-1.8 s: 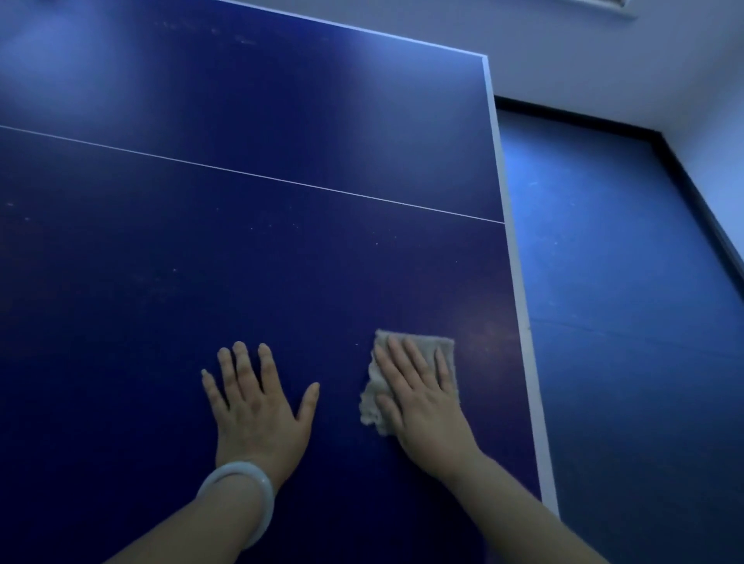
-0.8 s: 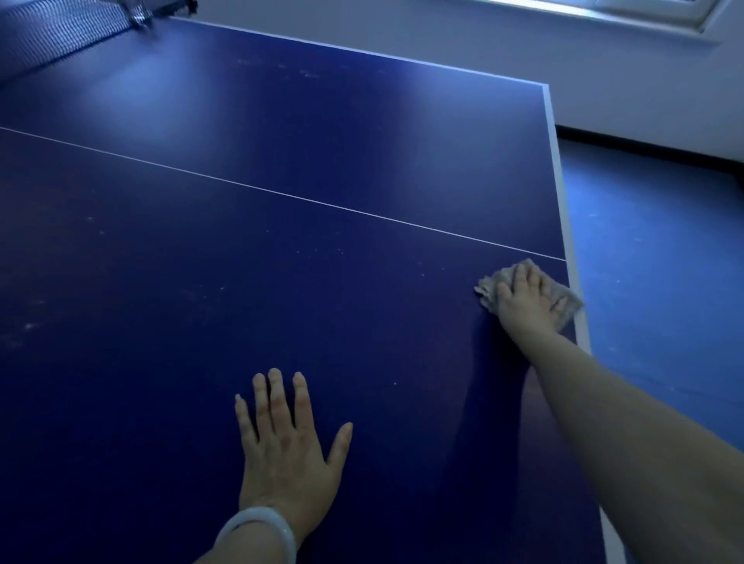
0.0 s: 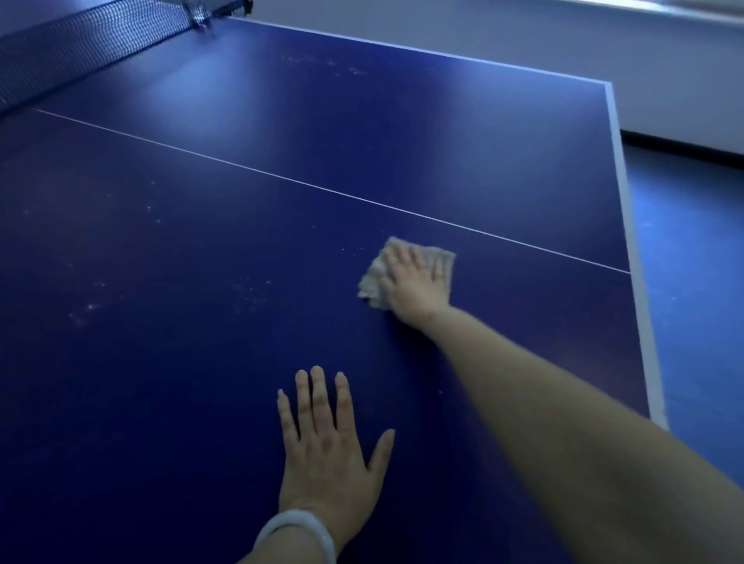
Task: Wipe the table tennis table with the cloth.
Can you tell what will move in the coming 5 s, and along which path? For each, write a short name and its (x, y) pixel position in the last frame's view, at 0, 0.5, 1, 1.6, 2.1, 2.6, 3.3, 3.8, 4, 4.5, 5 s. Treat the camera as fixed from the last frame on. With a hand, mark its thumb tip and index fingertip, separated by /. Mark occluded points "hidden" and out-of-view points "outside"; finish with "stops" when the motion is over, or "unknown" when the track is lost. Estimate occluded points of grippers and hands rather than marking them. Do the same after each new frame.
small gray cloth: (408, 274) (508, 333) (613, 310) (565, 453) (447, 420) (344, 510) (255, 469) (319, 346) (372, 312) (346, 213) (371, 240)
left hand: (386, 420)/(333, 397) (389, 431)/(334, 380) (389, 429)/(334, 373) (387, 428)/(334, 374) (291, 431)/(280, 381) (136, 457)/(138, 396) (137, 456)/(137, 407) (185, 382)/(176, 328) (192, 357)/(190, 312) (198, 362)/(197, 330) (196, 358)/(197, 321)
right hand: (387, 271)/(393, 244) (485, 333)/(492, 300) (586, 303)/(603, 284) (532, 440)/(555, 400) (416, 421)/(434, 376) (304, 512)/(342, 457) (217, 488)/(249, 430) (294, 354)/(311, 312) (348, 316)/(364, 281) (320, 202)/(343, 194) (344, 241)/(363, 217)

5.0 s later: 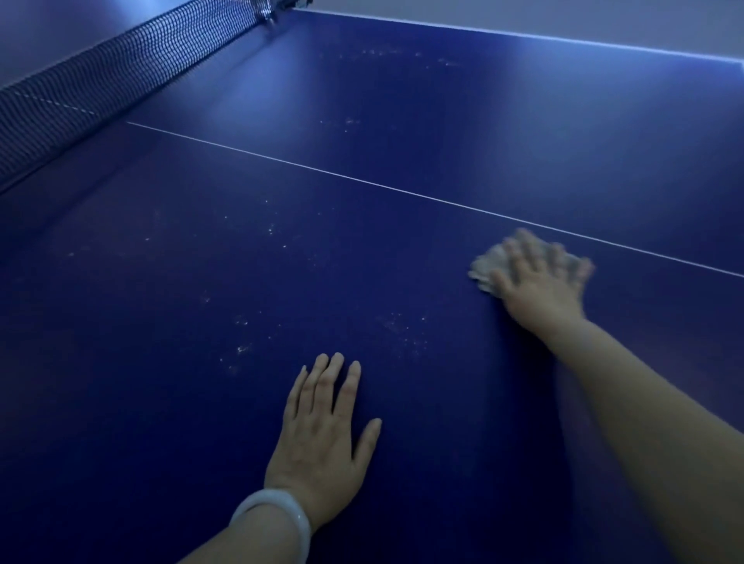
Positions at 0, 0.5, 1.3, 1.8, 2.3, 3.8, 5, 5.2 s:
small gray cloth: (529, 266) (483, 294) (428, 351) (359, 384) (448, 405) (307, 292) (318, 255) (332, 242)
left hand: (377, 418)/(355, 366) (378, 417)/(354, 358) (327, 431)/(321, 367) (164, 429)/(147, 364) (168, 425)/(154, 365) (181, 436)/(163, 386) (155, 329)/(146, 288) (157, 328)/(148, 289)
right hand: (498, 268)/(512, 239) (456, 304)/(465, 265) (398, 355)/(421, 317) (328, 377)/(370, 347) (415, 388)/(459, 365) (285, 302)/(298, 266) (292, 257)/(315, 228) (308, 249)/(322, 220)

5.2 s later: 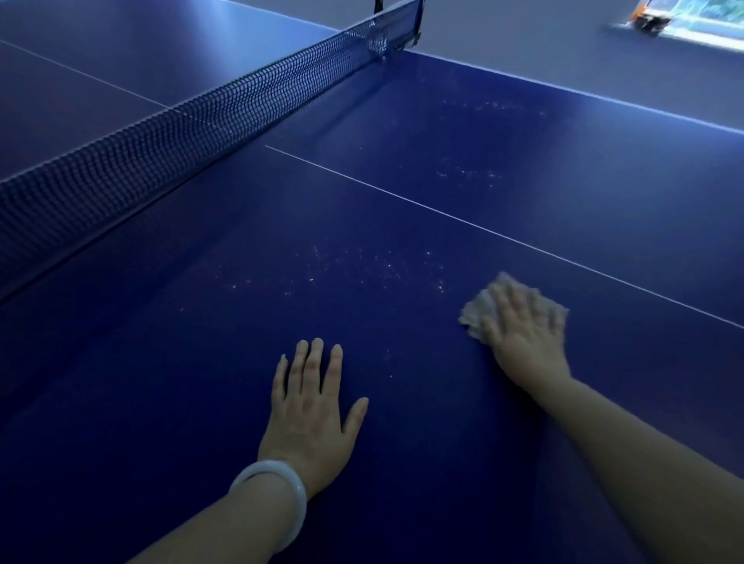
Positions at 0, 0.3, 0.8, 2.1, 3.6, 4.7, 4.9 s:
small gray cloth: (514, 312) (535, 273) (453, 267) (468, 405) (430, 314) (407, 254) (273, 292)
left hand: (362, 396)/(332, 342) (362, 398)/(333, 342) (363, 398)/(334, 342) (359, 395)/(331, 341) (212, 386)/(198, 333) (218, 389)/(204, 342) (213, 387)/(202, 334)
right hand: (488, 315)/(497, 284) (508, 259)/(530, 251) (430, 274)/(434, 248) (436, 405)/(468, 373) (399, 302)/(428, 287) (381, 251)/(402, 234) (247, 309)/(259, 272)

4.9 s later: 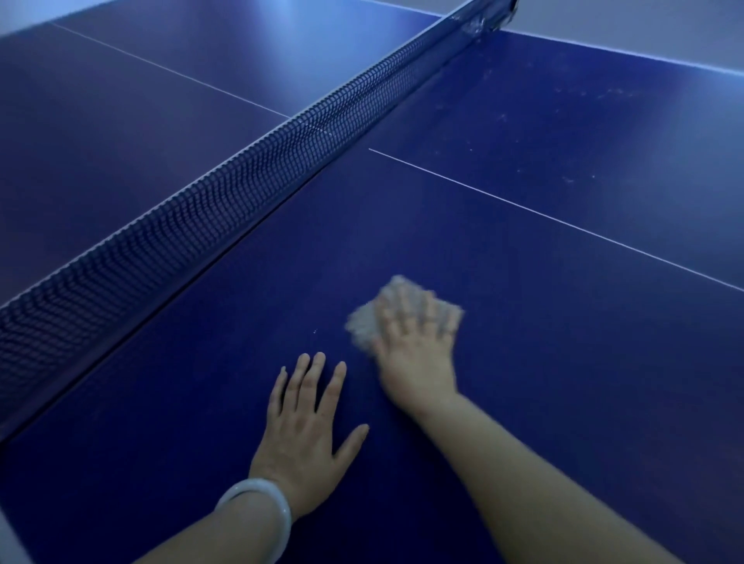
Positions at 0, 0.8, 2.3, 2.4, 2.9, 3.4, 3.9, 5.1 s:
small gray cloth: (405, 317) (440, 408) (399, 398) (312, 364) (294, 313) (382, 269) (372, 237) (329, 267)
left hand: (364, 424)/(340, 361) (363, 425)/(338, 368) (229, 409)/(219, 345) (232, 409)/(221, 345) (236, 409)/(225, 349) (252, 318)/(229, 275) (254, 315)/(237, 288) (250, 310)/(236, 278)
right hand: (379, 336)/(388, 296) (405, 418)/(433, 376) (371, 399)/(404, 362) (286, 382)/(303, 338) (277, 331)/(286, 293) (364, 277)/(377, 247) (365, 251)/(365, 220) (309, 282)/(318, 249)

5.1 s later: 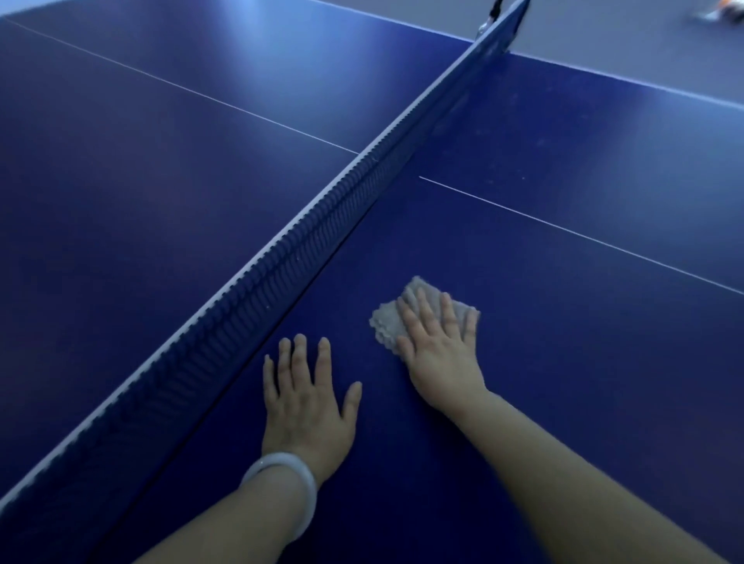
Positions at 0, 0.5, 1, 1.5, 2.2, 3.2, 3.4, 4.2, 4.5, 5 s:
small gray cloth: (423, 316) (488, 445) (496, 480) (571, 515) outside outside outside (173, 541) (172, 529) outside
left hand: (357, 379)/(319, 335) (353, 384)/(317, 339) (365, 486)/(337, 413) outside/(350, 546) outside/(354, 541) outside outside outside outside outside
right hand: (404, 335)/(406, 296) (468, 469)/(474, 416) (472, 507)/(481, 446) (551, 537)/(555, 473) outside outside outside outside/(156, 506) outside/(148, 496) outside

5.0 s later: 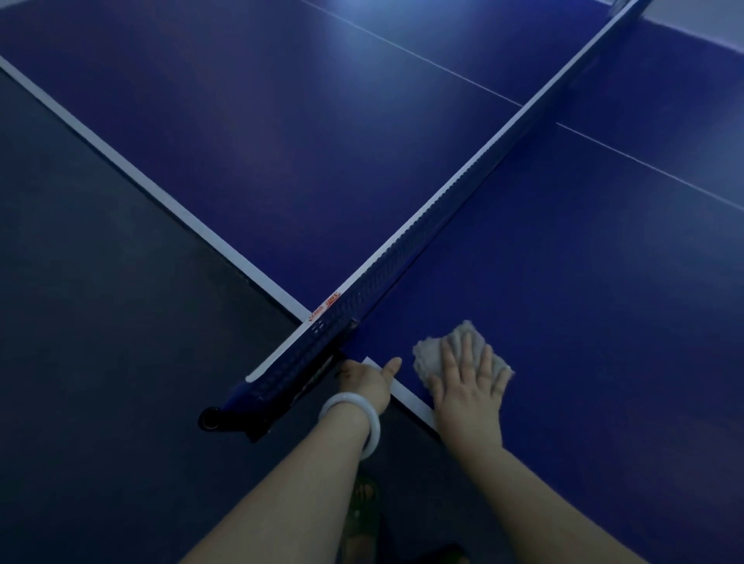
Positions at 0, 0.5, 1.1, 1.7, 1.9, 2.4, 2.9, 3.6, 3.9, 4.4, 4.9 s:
small gray cloth: (462, 361) (571, 447) (594, 492) outside outside outside outside outside hidden hidden hidden
left hand: (396, 357)/(352, 370) (496, 404)/(460, 363) (510, 436)/(488, 367) outside/(738, 498) outside outside outside outside unknown
right hand: (439, 374)/(455, 337) (540, 446)/(573, 421) (564, 508)/(584, 467) outside outside outside outside outside unknown

